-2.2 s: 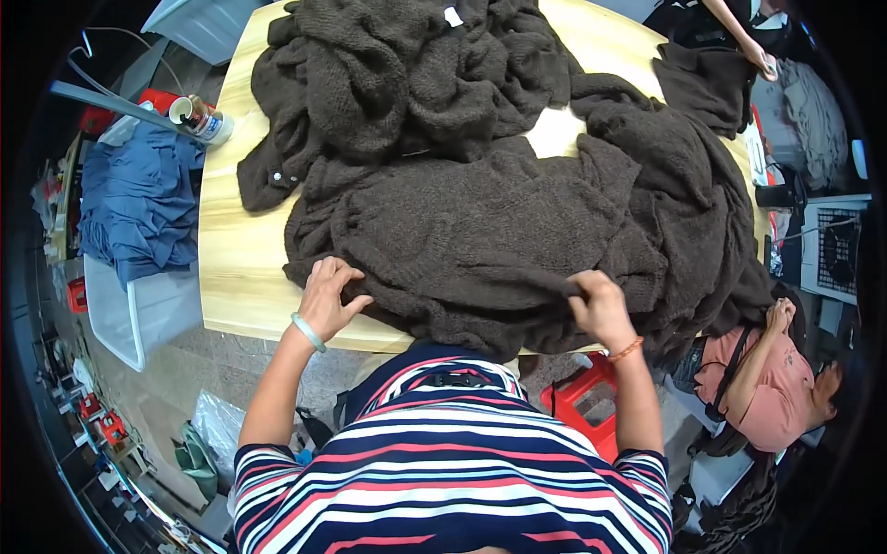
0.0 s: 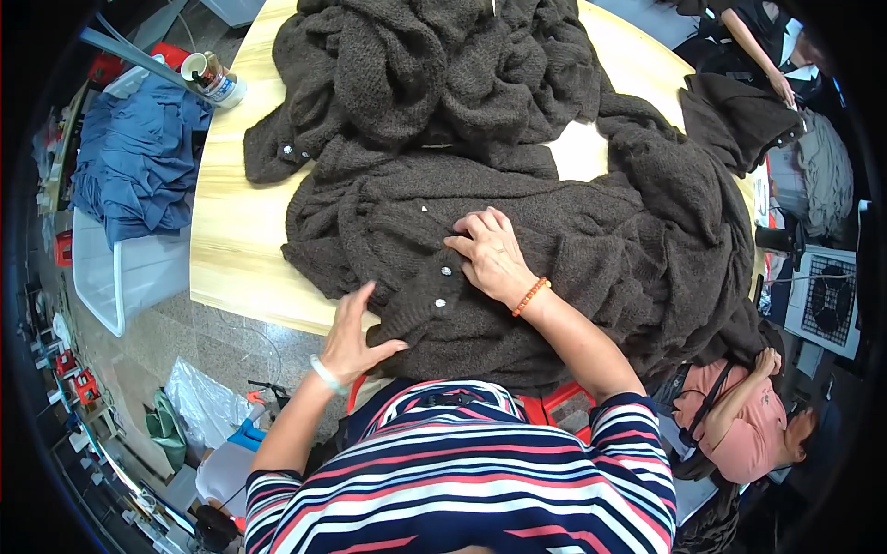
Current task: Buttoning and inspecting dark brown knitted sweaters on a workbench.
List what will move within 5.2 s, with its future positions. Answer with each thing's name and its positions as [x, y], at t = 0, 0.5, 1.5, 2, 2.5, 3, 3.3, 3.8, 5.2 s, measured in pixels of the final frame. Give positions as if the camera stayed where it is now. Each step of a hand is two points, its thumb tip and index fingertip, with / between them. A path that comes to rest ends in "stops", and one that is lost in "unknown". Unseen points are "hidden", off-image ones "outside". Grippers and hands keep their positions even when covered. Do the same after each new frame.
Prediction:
dark brown knitted sweater: [478, 284] [464, 282] [506, 285] [506, 295] [529, 311] [510, 292] [509, 290] [498, 285] [510, 280]
left hand: [404, 350]/[384, 301] [342, 195]/[359, 167] [386, 351]/[381, 320] [383, 379]/[376, 362] [426, 375]/[438, 360] [417, 298]/[411, 286] [404, 301]/[405, 294] [399, 308]/[397, 304] [397, 264]/[392, 258]
right hand: [472, 260]/[449, 234] [534, 275]/[526, 256] [585, 341]/[596, 339] [580, 366]/[576, 358] [504, 416]/[485, 379] [658, 287]/[660, 275] [450, 295]/[441, 275] [411, 312]/[413, 311] [421, 322]/[419, 309]

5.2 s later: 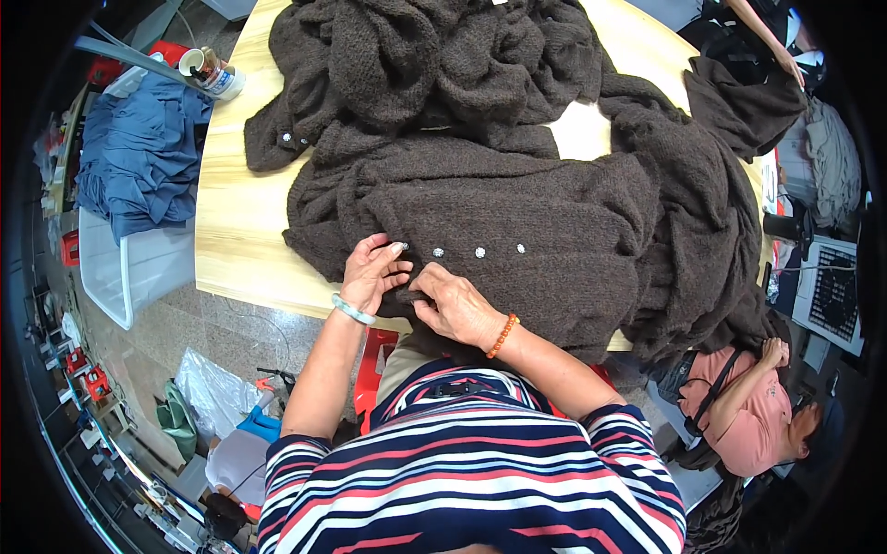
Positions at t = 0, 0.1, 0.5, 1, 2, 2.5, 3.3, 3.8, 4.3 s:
left hand: [396, 246]/[391, 241] [398, 246]/[393, 239] [408, 268]/[403, 274] [398, 273]/[398, 281] [405, 280]/[406, 274] [408, 285]/[408, 277] [412, 298]/[413, 288] [424, 291]/[423, 285] [425, 274]/[426, 267]
right hand: [420, 304]/[418, 290] [420, 304]/[416, 290] [420, 301]/[418, 285] [418, 291]/[412, 271] [429, 289]/[425, 276] [431, 287]/[422, 281] [433, 301]/[430, 287] [439, 287]/[436, 275] [439, 284]/[426, 268]

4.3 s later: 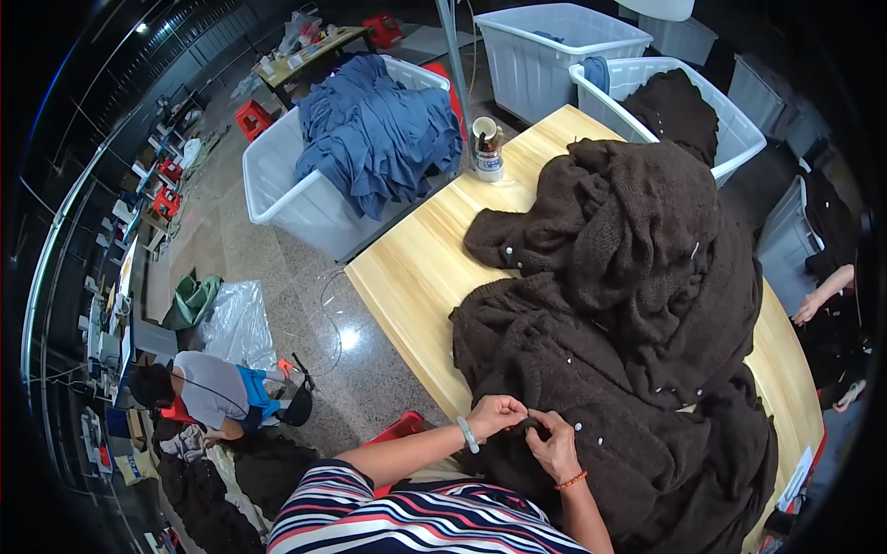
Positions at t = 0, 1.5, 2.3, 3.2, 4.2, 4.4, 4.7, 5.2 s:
left hand: [524, 415]/[527, 412] [505, 419]/[516, 409] [508, 420]/[513, 418] [507, 412]/[513, 398] [514, 439]/[517, 430] [518, 444]/[519, 432] [505, 435]/[509, 430] [534, 418]/[541, 412]
right hand: [533, 428]/[534, 412] [521, 424]/[527, 412] [531, 436]/[526, 425] [541, 448]/[542, 442] [530, 443]/[534, 438] [535, 441]/[538, 435] [520, 444]/[522, 439] [531, 447]/[532, 440]

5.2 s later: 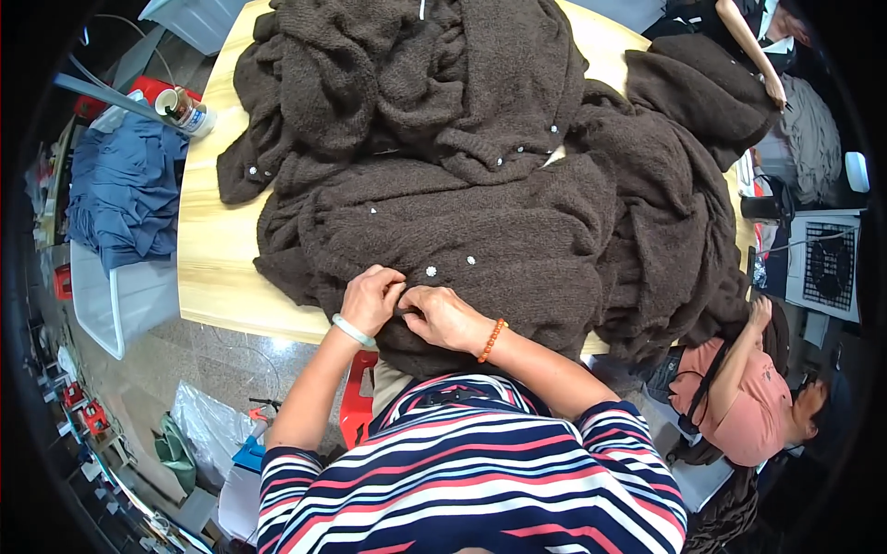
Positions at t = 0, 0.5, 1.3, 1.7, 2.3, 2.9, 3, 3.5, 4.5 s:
left hand: [397, 286]/[398, 275] [398, 296]/[399, 294] [397, 301]/[399, 297] [391, 301]/[393, 299] [401, 308]/[400, 304] [441, 319]/[439, 301] [431, 318]/[430, 309] [428, 277]/[428, 269] [434, 310]/[438, 293]
right hand: [412, 318]/[408, 310] [413, 311]/[414, 297] [418, 309]/[416, 300] [419, 306]/[410, 301] [422, 309]/[419, 307] [451, 310]/[445, 301] [448, 314]/[442, 307] [448, 312]/[444, 302] [448, 303]/[448, 291]

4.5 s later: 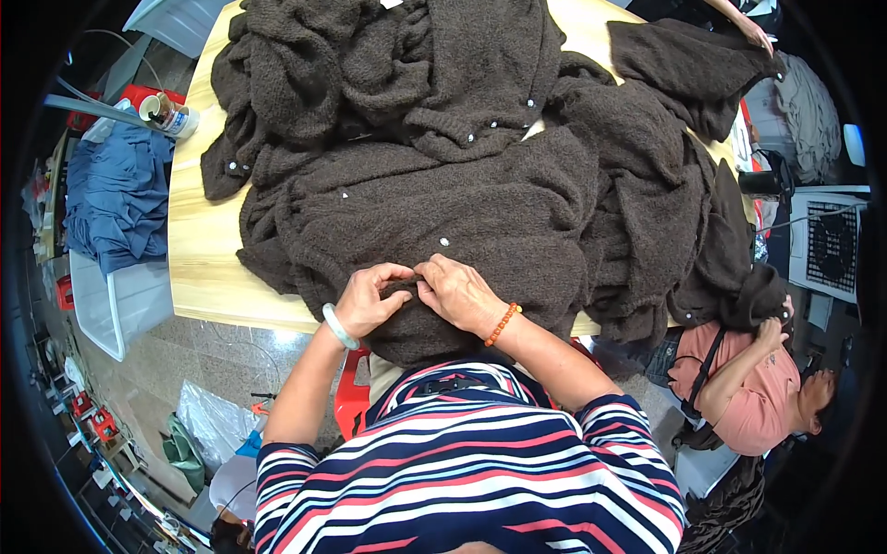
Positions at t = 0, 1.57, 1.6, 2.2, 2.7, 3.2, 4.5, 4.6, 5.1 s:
left hand: [410, 293]/[414, 276] [416, 275]/[420, 273] [417, 275]/[420, 273] [408, 280]/[410, 275] [405, 280]/[407, 277] [403, 277]/[407, 273] [428, 263]/[431, 252] [436, 258]/[435, 250] [439, 264]/[439, 266]
right hand: [422, 285]/[422, 273] [431, 287]/[426, 267] [430, 287]/[426, 268] [432, 288]/[426, 277] [432, 285]/[425, 280] [419, 281]/[420, 279] [455, 291]/[450, 281] [454, 292]/[450, 281] [451, 284]/[449, 273]

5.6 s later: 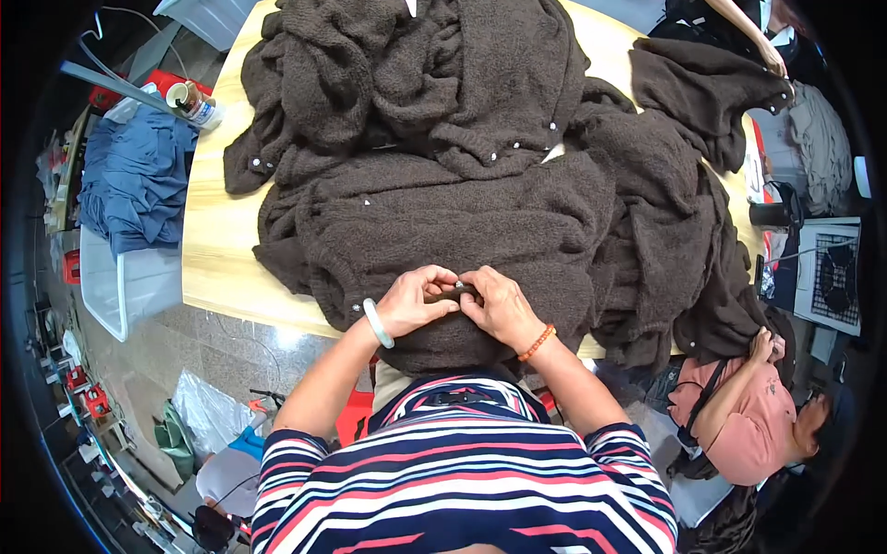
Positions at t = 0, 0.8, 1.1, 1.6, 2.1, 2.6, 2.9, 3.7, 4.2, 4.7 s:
dark brown knitted sweater: [457, 270] [456, 273] [456, 273] [457, 271] [459, 267] [472, 262] [471, 261] [472, 290] [512, 316] outside
left hand: [454, 295]/[456, 287] [443, 294]/[445, 291] [442, 292]/[445, 288] [441, 289]/[445, 283] [441, 283]/[445, 279] [430, 284]/[433, 278] [431, 281]/[434, 277] [409, 294]/[419, 270] [547, 379]/[558, 347] unknown
right hand: [466, 296]/[465, 280] [457, 303]/[457, 294] [456, 302]/[455, 291] [461, 295]/[457, 285] [463, 291]/[458, 284] [450, 296]/[444, 288] [452, 291]/[448, 283] [481, 278]/[480, 254] [535, 383]/[515, 351] [615, 212]/[612, 196]

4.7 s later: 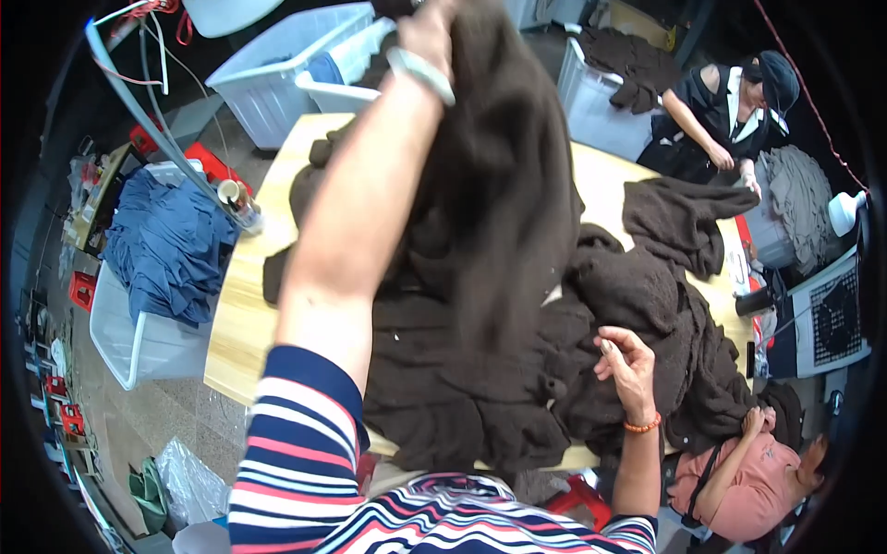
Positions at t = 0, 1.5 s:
dark brown knitted sweater: [443, 381] [464, 398]
left hand: [450, 2]/[424, 0] [362, 379]/[367, 371]
right hand: [602, 342]/[600, 330] [592, 365]/[589, 362]

